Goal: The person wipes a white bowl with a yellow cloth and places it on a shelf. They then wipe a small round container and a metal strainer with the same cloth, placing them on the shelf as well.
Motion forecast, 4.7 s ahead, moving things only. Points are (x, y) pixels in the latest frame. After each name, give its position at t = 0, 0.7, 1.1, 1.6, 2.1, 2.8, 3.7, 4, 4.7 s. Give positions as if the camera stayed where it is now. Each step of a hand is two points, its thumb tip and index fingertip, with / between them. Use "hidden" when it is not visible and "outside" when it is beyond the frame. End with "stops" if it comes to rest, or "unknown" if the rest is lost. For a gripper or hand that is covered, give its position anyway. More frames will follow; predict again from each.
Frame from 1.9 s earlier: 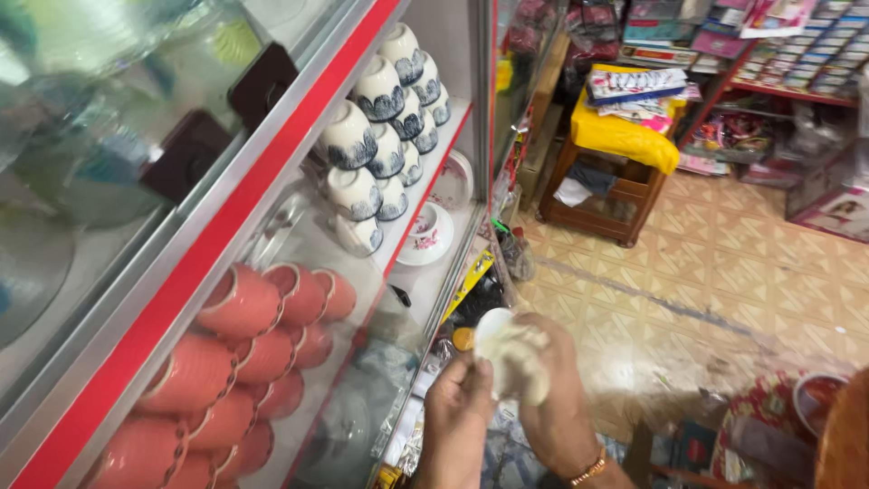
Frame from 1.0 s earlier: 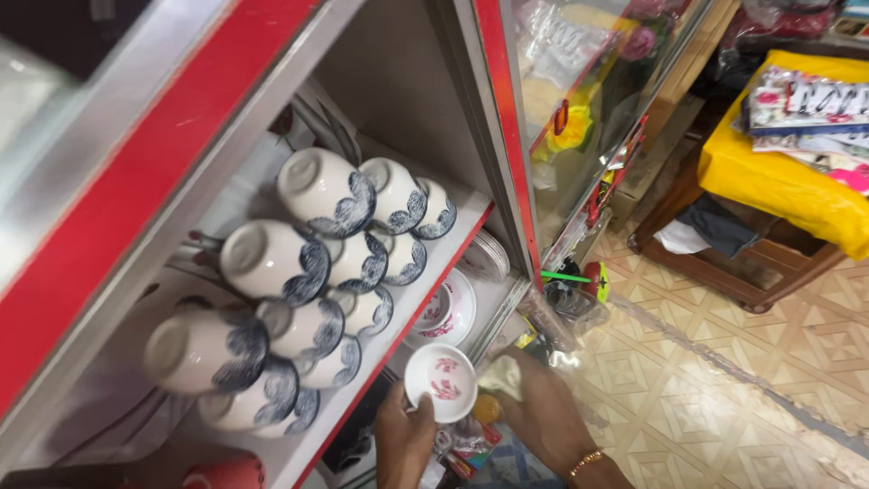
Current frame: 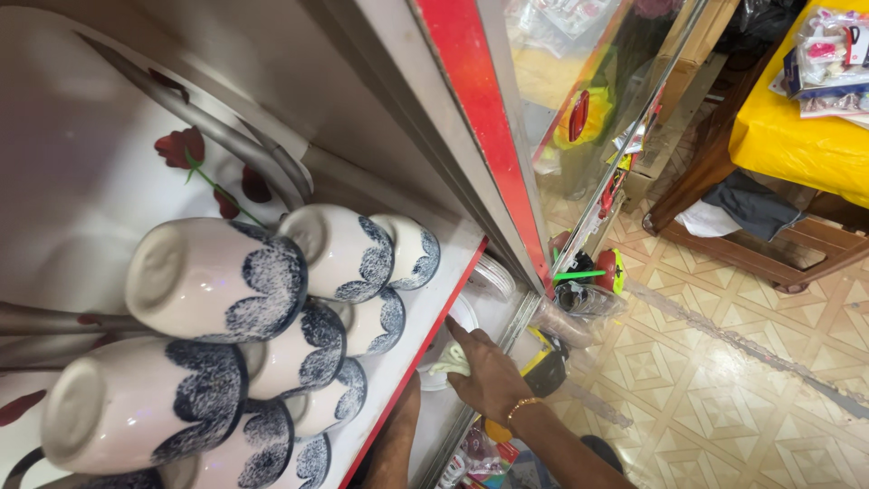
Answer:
white bowl with pink flowers: (432, 342) (427, 342) (425, 341) (423, 330) (429, 332) (388, 375) stops
pale yellow cloth: (449, 359) (449, 367) (459, 379) (459, 368) (460, 371) outside hidden hidden hidden
left hand: (410, 379)/(399, 368) (403, 371)/(394, 359) (404, 357)/(392, 340) (408, 335)/(384, 335) (406, 337)/(397, 330) outside unknown
right hand: (455, 379)/(452, 314) (449, 385)/(460, 315) (452, 393)/(471, 332) (453, 385)/(473, 325) (453, 385)/(467, 324) outside unknown

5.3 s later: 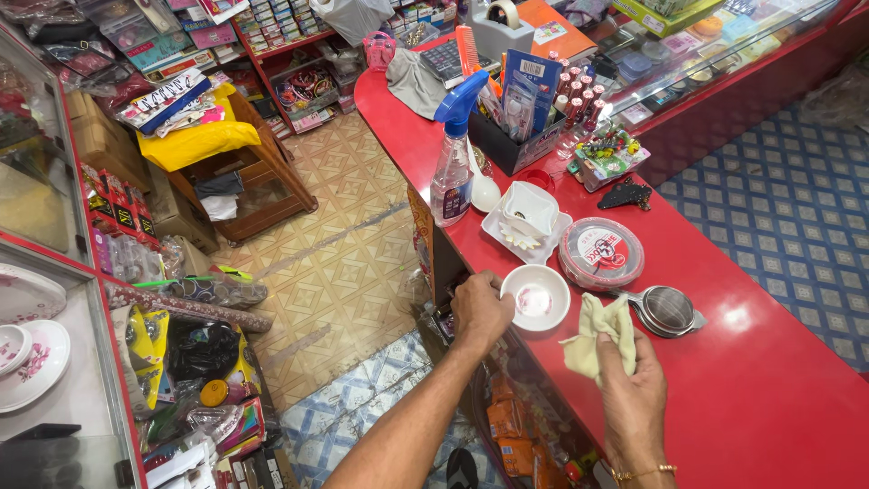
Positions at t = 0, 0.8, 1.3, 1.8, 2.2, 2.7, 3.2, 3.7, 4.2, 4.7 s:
white bowl with pink flowers: (535, 297) (422, 323) (285, 310) (231, 314) (228, 327) (228, 332) (178, 325) (145, 329) (143, 324) (126, 325)
pale yellow cloth: (600, 337) (476, 319) (351, 307) (273, 311) (331, 286) (232, 310) (203, 325) (137, 331) (117, 292) (86, 314)
left hand: (508, 294)/(501, 288) (400, 326)/(403, 274) (255, 285)/(294, 270) (187, 295)/(233, 279) (180, 324)/(219, 301) (179, 333)/(218, 311) (141, 334)/(185, 311) (109, 333)/(152, 309) (101, 324)/(131, 305) (77, 326)/(111, 314)
right hand: (605, 337)/(606, 323) (455, 318)/(455, 294) (333, 301)/(342, 289) (275, 309)/(279, 278) (332, 277)/(333, 265) (270, 336)/(238, 297) (224, 358)/(207, 331) (127, 356)/(124, 332) (133, 309)/(117, 291) (108, 322)/(94, 300)

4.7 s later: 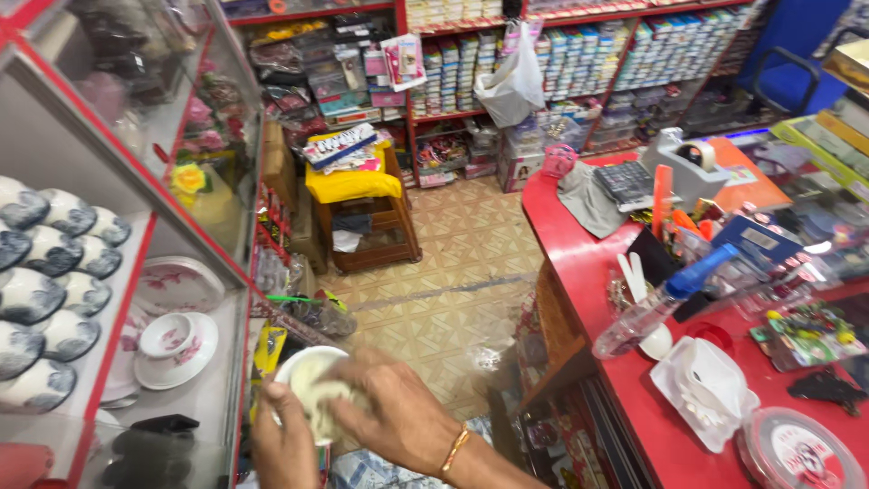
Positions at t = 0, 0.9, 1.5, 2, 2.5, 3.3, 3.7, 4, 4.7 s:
white bowl with pink flowers: (315, 390) (301, 365) (316, 412) (333, 405) (325, 423) (341, 412) (311, 391) (284, 421) (253, 475)
pale yellow cloth: (320, 394) (350, 340) (357, 400) (362, 371) (360, 385) (372, 370) (316, 386) (293, 426) outside
left hand: (280, 379)/(295, 366) (280, 362)/(285, 349) (293, 408)/(297, 397) (319, 388)/(318, 380) (309, 396)/(311, 383) (323, 465)/(329, 438) (317, 438)/(324, 417) (284, 470)/(295, 442) outside
right hand: (336, 408)/(328, 381) (345, 361)/(354, 324) (347, 412)/(355, 398) (358, 398)/(364, 375) (361, 413)/(359, 380) (366, 392)/(350, 380) (339, 412)/(333, 381) (306, 440)/(292, 410) outside

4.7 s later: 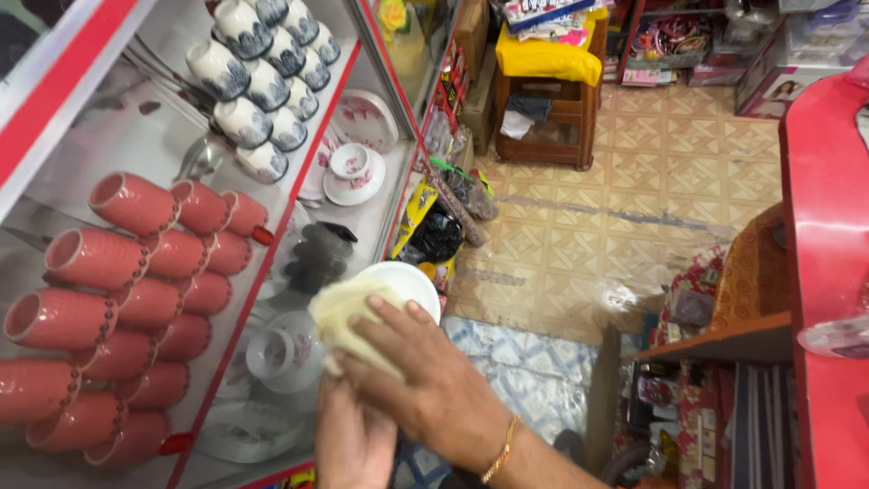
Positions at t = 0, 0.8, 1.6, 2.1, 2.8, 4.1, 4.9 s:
white bowl with pink flowers: (395, 302) (333, 311) (296, 359) (345, 355) (344, 335) (369, 346) (390, 367)
pale yellow cloth: (353, 321) (321, 318) (378, 324) (374, 325) (428, 310) (351, 322) (396, 342)
left hand: (358, 359)/(368, 330) (303, 337)/(312, 320) (290, 368)/(301, 339) (346, 350)/(373, 369) (320, 340)/(331, 339) (342, 349)/(342, 314) (370, 343)/(376, 330)
right hand: (379, 387)/(358, 350) (344, 382)/(297, 347) (395, 310)/(385, 301) (388, 319)/(351, 336) (442, 294)/(409, 296) (358, 341)/(339, 297) (406, 350)/(399, 322)

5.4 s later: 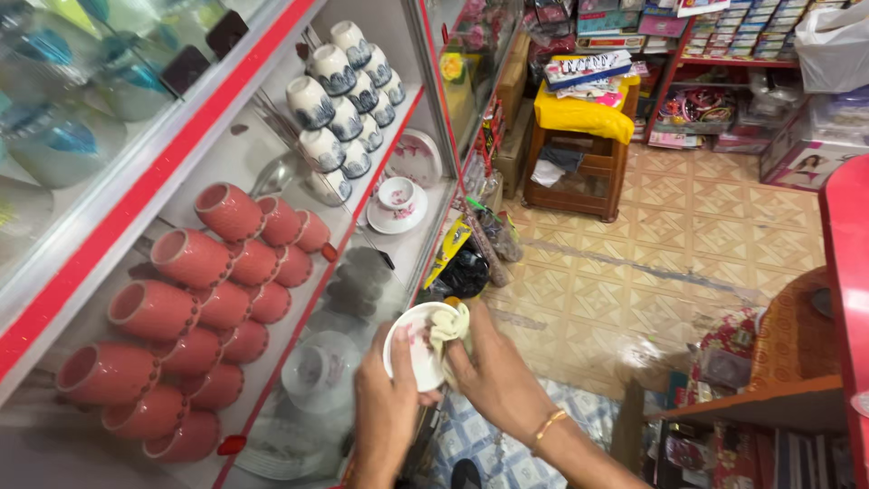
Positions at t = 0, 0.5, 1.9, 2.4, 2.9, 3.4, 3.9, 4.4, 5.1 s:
white bowl with pink flowers: (422, 346) (424, 358) (392, 359) (423, 373) (429, 399) (403, 359) (426, 378) (406, 345) (379, 290)
pale yellow cloth: (449, 333) (449, 344) (427, 369) (446, 333) (459, 357) (455, 353) (456, 332) (393, 333) (376, 292)
left hand: (407, 339)/(415, 324) (401, 353)/(422, 345) (366, 354)/(376, 336) (401, 352)/(402, 345) (409, 374)/(402, 365) (396, 346)/(397, 355) (412, 365)/(402, 337) (378, 345)/(386, 318) (352, 286)/(378, 271)
right hand: (454, 346)/(454, 320) (462, 349)/(456, 314) (467, 388)/(437, 372) (455, 360)/(466, 331) (464, 374)/(464, 349) (462, 356)/(443, 330) (450, 363)/(446, 350) (427, 360)/(419, 324) (400, 315)/(382, 288)

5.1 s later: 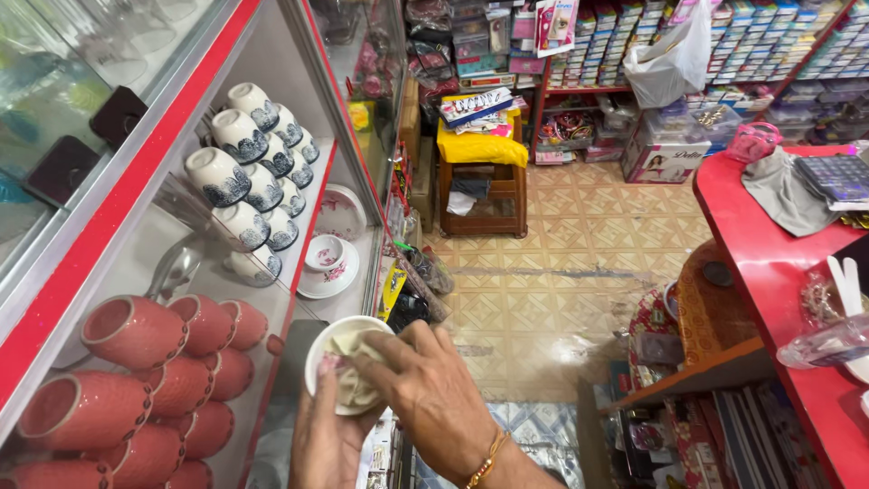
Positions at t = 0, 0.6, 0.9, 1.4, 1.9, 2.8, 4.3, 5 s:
white bowl with pink flowers: (350, 363) (361, 324) (382, 310) (374, 315) (336, 263) (331, 261) (320, 241) (320, 241)
pale yellow cloth: (356, 369) (441, 307) (431, 275) (406, 268) (365, 246) (369, 254) (345, 252) (448, 272)
left hand: (320, 367)/(343, 340) (367, 330)/(358, 316) (383, 306)/(379, 297) (366, 319)/(346, 320) (329, 265)/(332, 277) (324, 262)/(313, 280) (365, 274)/(355, 266) (422, 282)/(406, 275)
right hand: (388, 389)/(362, 363) (452, 282)/(440, 295) (418, 266)/(413, 253) (398, 261)/(398, 256) (361, 240)/(351, 218) (365, 248)/(358, 224) (412, 228)/(384, 251) (494, 277)/(476, 271)

